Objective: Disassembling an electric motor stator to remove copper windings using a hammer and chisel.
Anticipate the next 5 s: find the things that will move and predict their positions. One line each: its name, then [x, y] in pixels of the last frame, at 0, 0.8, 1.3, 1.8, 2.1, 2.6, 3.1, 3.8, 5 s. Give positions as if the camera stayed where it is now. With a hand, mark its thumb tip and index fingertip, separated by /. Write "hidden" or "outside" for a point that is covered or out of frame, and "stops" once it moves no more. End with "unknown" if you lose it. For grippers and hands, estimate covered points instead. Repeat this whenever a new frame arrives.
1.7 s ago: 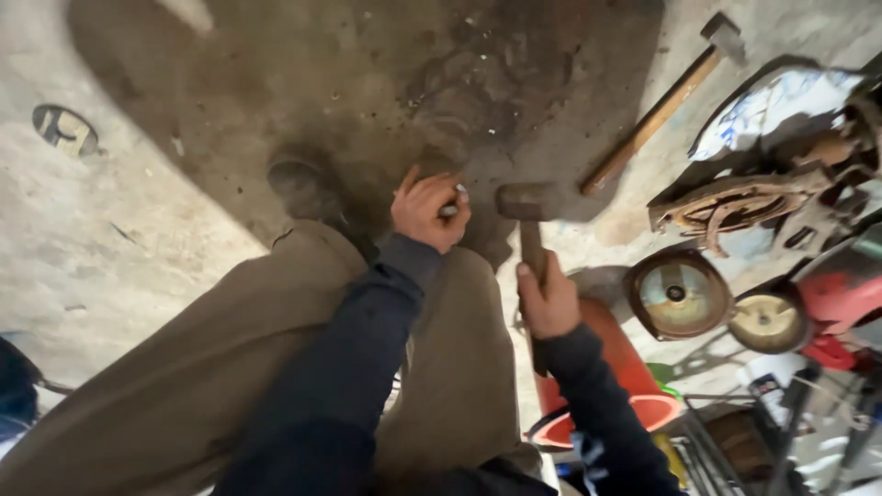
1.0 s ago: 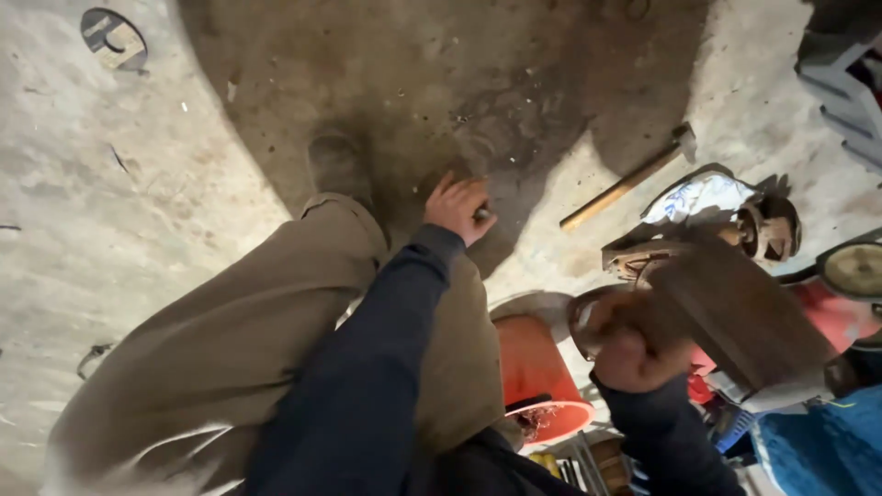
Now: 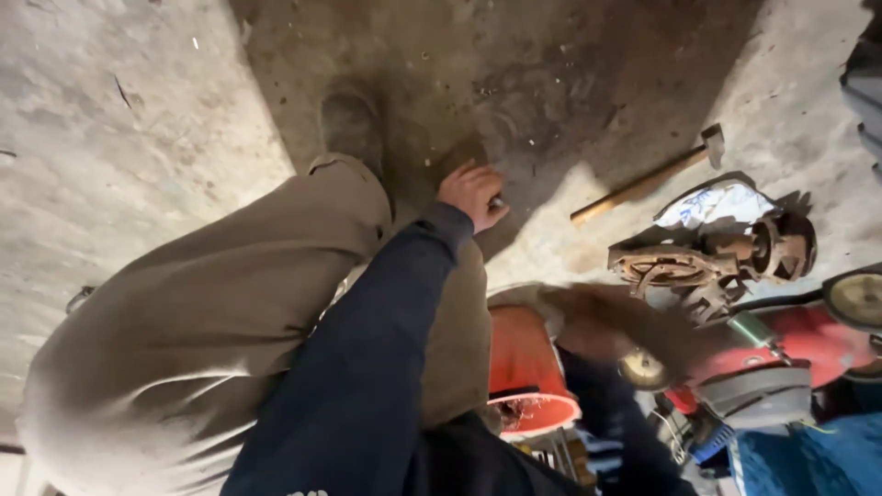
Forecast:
short-handled sledge hammer: [641, 331] [742, 351] [550, 235] [523, 246] [518, 252] [514, 244] stops
steel chisel: [495, 204] [484, 214] [479, 199] [479, 121] [465, 124] [457, 167] [460, 167] [426, 168] [442, 182]
left hand: [503, 206]/[499, 186] [491, 213]/[484, 196] [494, 206]/[492, 198] [509, 125]/[500, 133] [488, 124]/[481, 129] [477, 172]/[459, 172] [480, 181]/[450, 178] [450, 176]/[431, 173] [458, 189]/[440, 188]
right hand: [528, 262]/[542, 257] [560, 264]/[564, 254] [543, 257]/[541, 268] [524, 245]/[520, 251] [528, 254]/[514, 256] [477, 246]/[514, 215] [461, 226]/[504, 193] [454, 236]/[504, 187] [462, 216]/[504, 197]

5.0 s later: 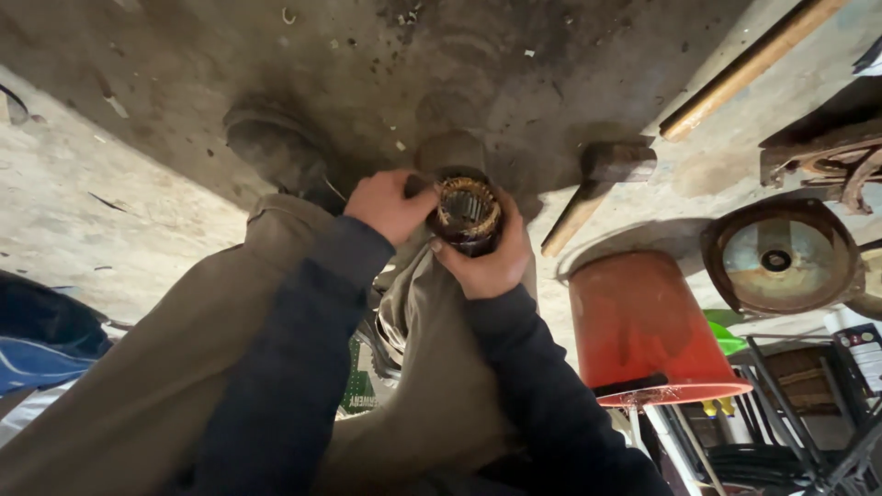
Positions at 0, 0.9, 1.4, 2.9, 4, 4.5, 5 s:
steel chisel: [413, 185] [427, 175] [407, 147] [408, 141] [418, 138] [423, 207] [428, 222]
stator with copper windings: [466, 215] [489, 252] [554, 303] [524, 294] [513, 280] [474, 241] [472, 223]
left hand: [433, 191]/[417, 189] [429, 185]/[430, 160] [422, 161]/[420, 139] [426, 159]/[423, 130] [426, 171]/[423, 115] [420, 231]/[425, 208] [444, 256]/[428, 226]
right hand: [438, 239]/[498, 188] [485, 278]/[516, 212] [597, 311]/[543, 265] [596, 301]/[504, 249] [586, 298]/[506, 223] [455, 274]/[504, 208] [450, 251]/[517, 190]

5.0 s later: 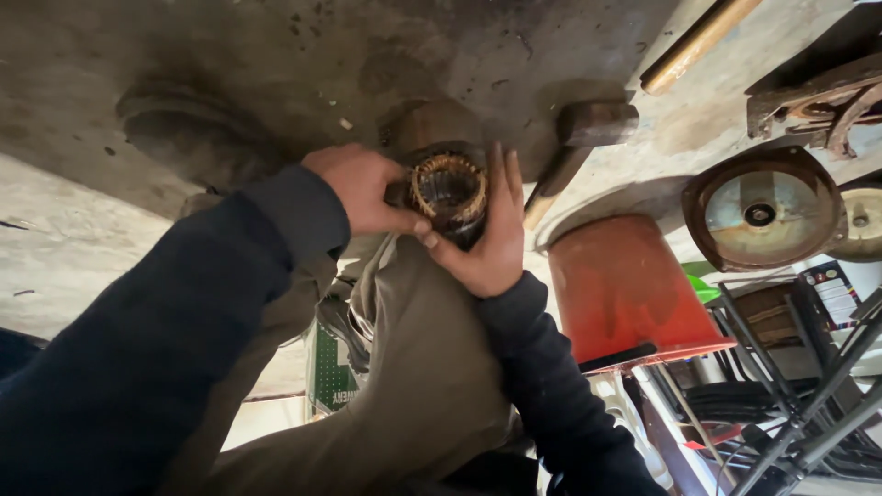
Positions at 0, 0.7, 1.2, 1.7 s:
steel chisel: [397, 194] [400, 191] [440, 129] [436, 200]
left hand: [419, 235]/[398, 199] [433, 227]/[399, 191] [467, 141]/[473, 125] [453, 207]/[460, 181]

